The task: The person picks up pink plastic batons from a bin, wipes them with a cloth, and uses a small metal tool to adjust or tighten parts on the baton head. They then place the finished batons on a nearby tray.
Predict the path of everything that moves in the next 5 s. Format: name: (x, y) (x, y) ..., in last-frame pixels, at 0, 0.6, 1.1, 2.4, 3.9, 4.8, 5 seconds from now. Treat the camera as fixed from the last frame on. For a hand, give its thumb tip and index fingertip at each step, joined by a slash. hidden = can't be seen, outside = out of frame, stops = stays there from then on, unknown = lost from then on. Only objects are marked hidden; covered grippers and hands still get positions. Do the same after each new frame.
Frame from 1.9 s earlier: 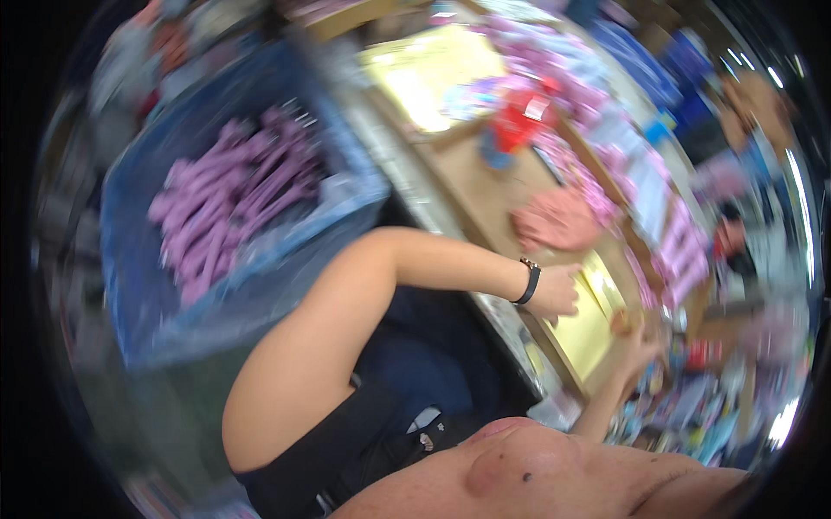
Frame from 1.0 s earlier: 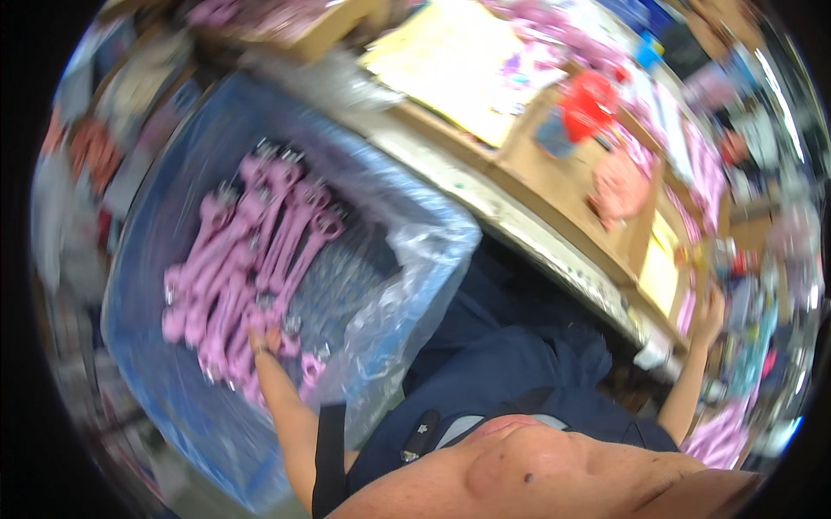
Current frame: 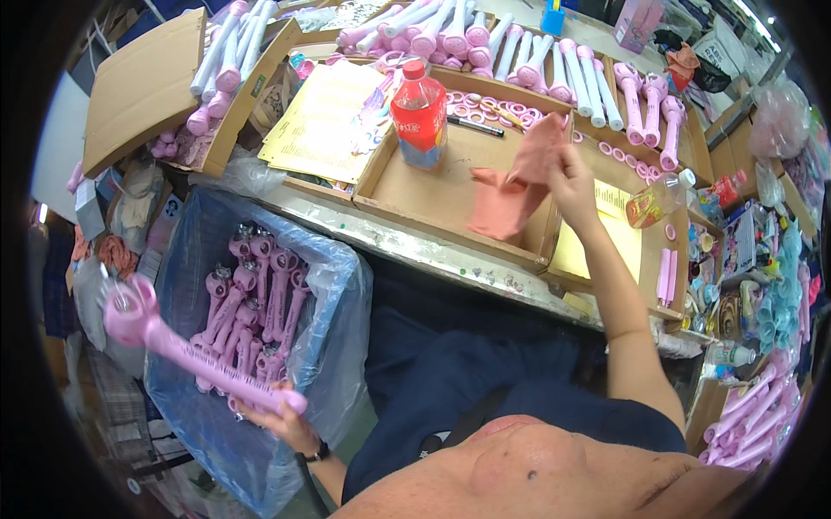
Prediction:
pink baton with silver crown: (195, 357) (494, 259) (519, 231) (337, 306) (416, 298) (410, 308) (430, 303)
salmon-colored cloth: (519, 179) (573, 180) (500, 199) (447, 341) (454, 299) (505, 251) (514, 248)
left hand: (281, 395)/(239, 384) (495, 345)/(492, 309) (499, 339)/(485, 295) (272, 306)/(309, 257) (436, 297)/(410, 265) (407, 295)/(404, 264) (443, 304)/(422, 263)
right hand: (550, 160)/(548, 158) (516, 221)/(511, 210) (514, 199)/(490, 194) (451, 339)/(448, 315) (448, 231)/(459, 219) (499, 240)/(480, 225) (473, 260)/(466, 236)

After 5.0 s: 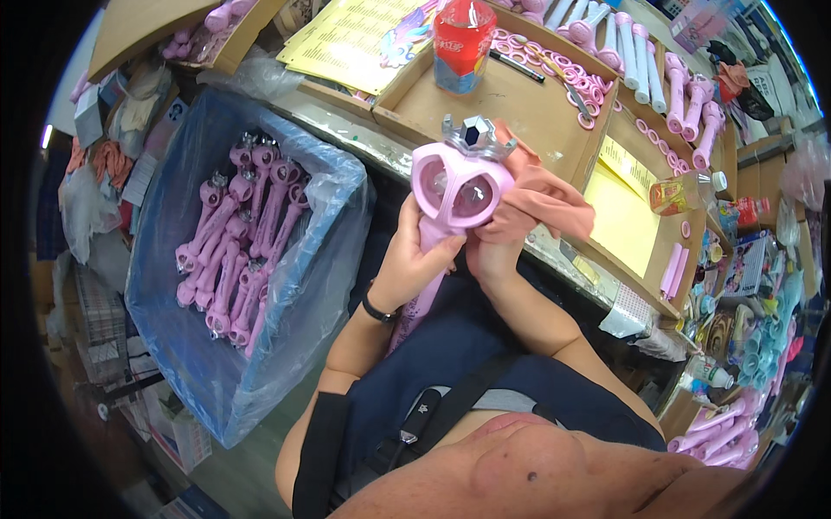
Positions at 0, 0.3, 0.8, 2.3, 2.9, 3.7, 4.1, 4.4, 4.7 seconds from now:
pink baton with silver crown: (439, 234) (449, 254) (434, 248) (389, 236) (369, 212) (433, 228) (429, 233) stops
salmon-colored cloth: (539, 195) (529, 173) (531, 195) (524, 138) stops
small metal tool: hidden hidden hidden hidden hidden (492, 225) (477, 217) (476, 221) (484, 216)
left hand: (453, 236)/(437, 189) (439, 246)/(470, 233) (413, 228)/(464, 215) (364, 195)/(412, 225) (328, 175)/(391, 163) (408, 179)/(449, 186) (425, 191)/(433, 187) (431, 200)/(421, 189) (443, 207)/(415, 190)
right hand: (496, 195)/(492, 169) (497, 183)/(453, 146) (483, 178)/(477, 151) (544, 146)/(553, 141) (594, 230)/(597, 251) (509, 243)/(516, 227) (489, 231)/(495, 217) (492, 229)/(494, 221) (495, 216)/(493, 225)

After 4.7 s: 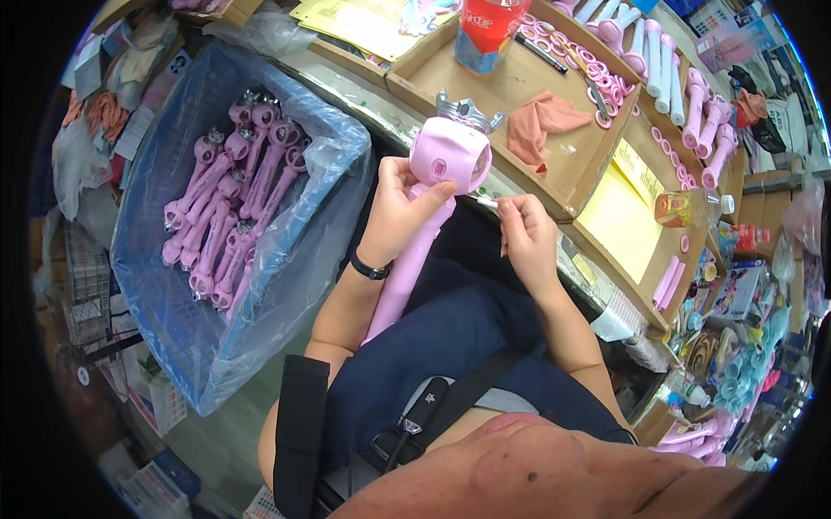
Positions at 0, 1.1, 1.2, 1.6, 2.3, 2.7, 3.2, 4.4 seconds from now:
pink baton with silver crown: (431, 214) (433, 216) (431, 216) (432, 218) (437, 212) (439, 215) (439, 212) (432, 154)
small metal tool: (491, 201) (482, 211) (492, 208) (490, 211) (481, 208) (489, 216) (476, 215) (487, 254)
left hand: (451, 186)/(421, 165) (450, 191)/(424, 170) (452, 195)/(422, 168) (451, 191)/(424, 149) (468, 216)/(425, 137) (472, 215)/(429, 136) (461, 224)/(427, 145) (387, 132)/(424, 108)
right hand: (502, 202)/(498, 211) (493, 216)/(497, 211) (493, 214)/(491, 213) (491, 215)/(491, 214) (502, 199)/(489, 224) (494, 217)/(500, 217) (485, 219)/(485, 215) (445, 269)/(475, 253)

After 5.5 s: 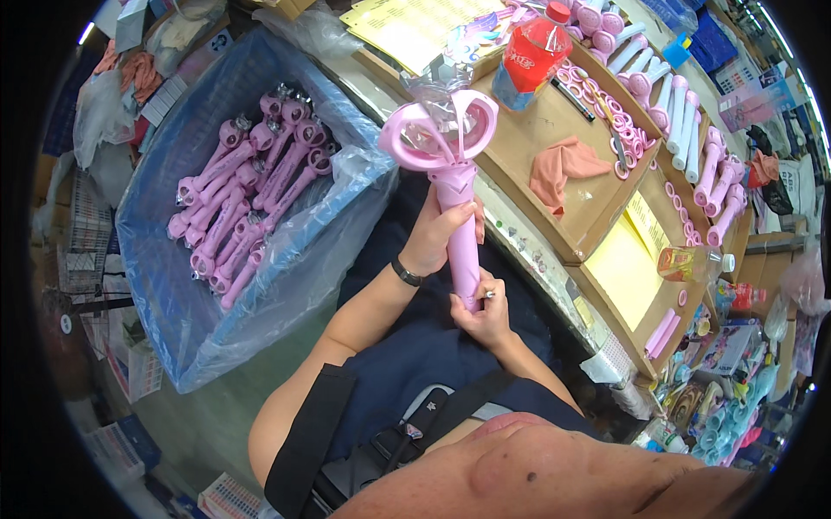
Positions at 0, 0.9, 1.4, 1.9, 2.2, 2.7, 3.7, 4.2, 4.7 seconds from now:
pink baton with silver crown: (454, 195) (447, 196) (463, 213) (481, 216) (489, 220) (490, 224) (493, 236) (471, 228) (474, 235)
small metal tool: (490, 295) (484, 218) (499, 212) (520, 220) (523, 229) (521, 241) (519, 247) (520, 235) (520, 243)
left hand: (471, 208)/(471, 190) (417, 129)/(461, 124) (488, 206)/(454, 127) (496, 222)/(467, 134) (504, 232)/(475, 142) (504, 241)/(482, 149) (507, 248)/(486, 161) (497, 237)/(488, 171) (496, 248)/(480, 161)
right hand: (447, 298)/(479, 289) (490, 240)/(496, 229) (513, 225)/(517, 210) (524, 229)/(529, 221) (527, 237)/(531, 239) (516, 249)/(531, 245) (523, 252)/(521, 274) (529, 249)/(538, 244) (534, 256)/(540, 253)

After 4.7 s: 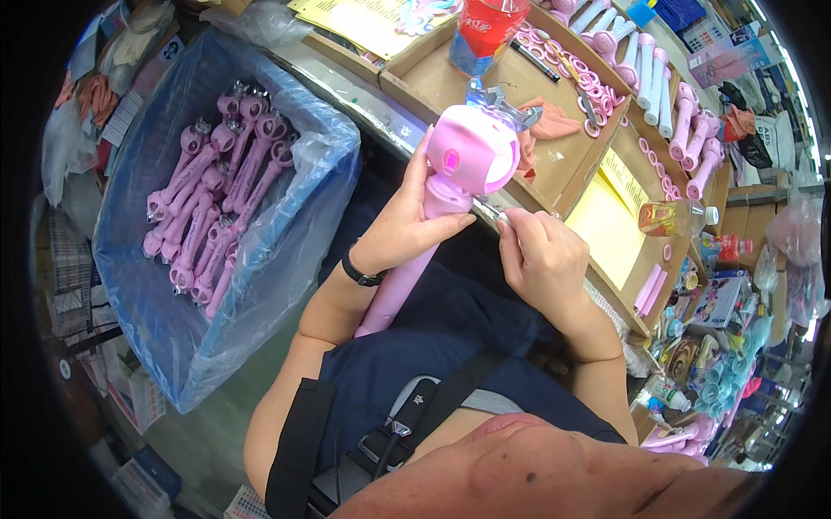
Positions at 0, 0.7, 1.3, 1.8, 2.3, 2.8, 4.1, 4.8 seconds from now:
pink baton with silver crown: (443, 208) (449, 208) (451, 211) (446, 211) (448, 211) (463, 209) (436, 144) (431, 163)
small metal tool: (492, 210) (497, 210) (496, 215) (497, 212) (489, 210) hidden (476, 248) (474, 265)
left hand: (467, 219)/(442, 130) (472, 226)/(441, 136) (469, 224)/(431, 135) (466, 220)/(426, 133) (466, 221)/(425, 136) (461, 233)/(438, 149) (450, 161)/(457, 132) (433, 174)/(451, 152)
right hand: (508, 223)/(514, 219) (508, 221)/(513, 213) (500, 222)/(502, 211) (494, 220)/(502, 210) (497, 211)/(493, 216) (484, 236)/(486, 237) (433, 257)/(466, 246) (433, 275)/(463, 262)

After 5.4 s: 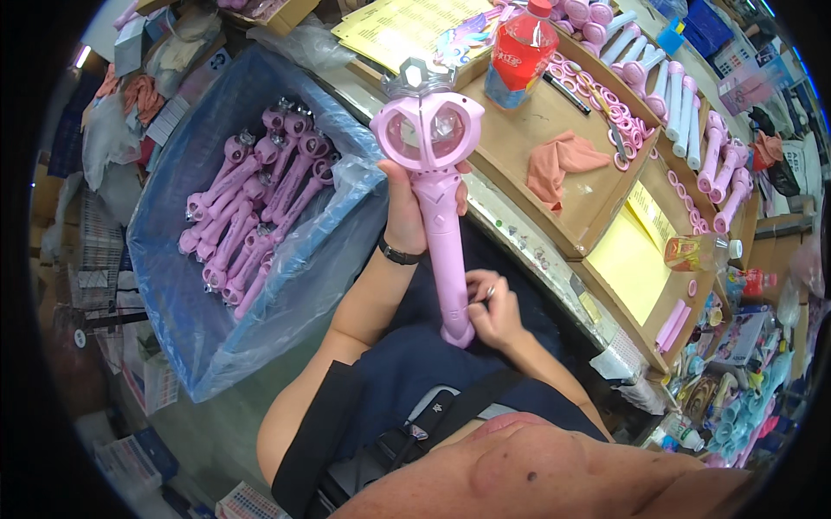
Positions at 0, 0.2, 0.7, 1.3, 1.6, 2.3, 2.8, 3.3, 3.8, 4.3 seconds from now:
pink baton with silver crown: (439, 201) (462, 208) (464, 205) (456, 188) (454, 197) (448, 199) (445, 180) (452, 187) (454, 215) (458, 214)
small metal tool: (490, 292) (565, 193) (547, 224) (488, 290) (486, 294) (482, 193) (491, 192) (484, 219) hidden hidden
left hand: (372, 171)/(458, 155) (418, 180)/(490, 187) (477, 226)/(482, 198) (463, 202)/(486, 179) (461, 208)/(480, 188) (410, 160)/(458, 148) (478, 198)/(434, 128) (475, 227)/(415, 152) (476, 256)/(416, 168) (476, 252)/(428, 166)
right hand: (463, 299)/(482, 289) (525, 196)/(540, 197) (500, 229)/(519, 227) (436, 306)/(470, 289) (435, 312)/(468, 296) (499, 214)/(504, 201) (498, 206)/(489, 205) (492, 230)/(488, 222) (488, 249)/(481, 239) (487, 250)/(482, 238)

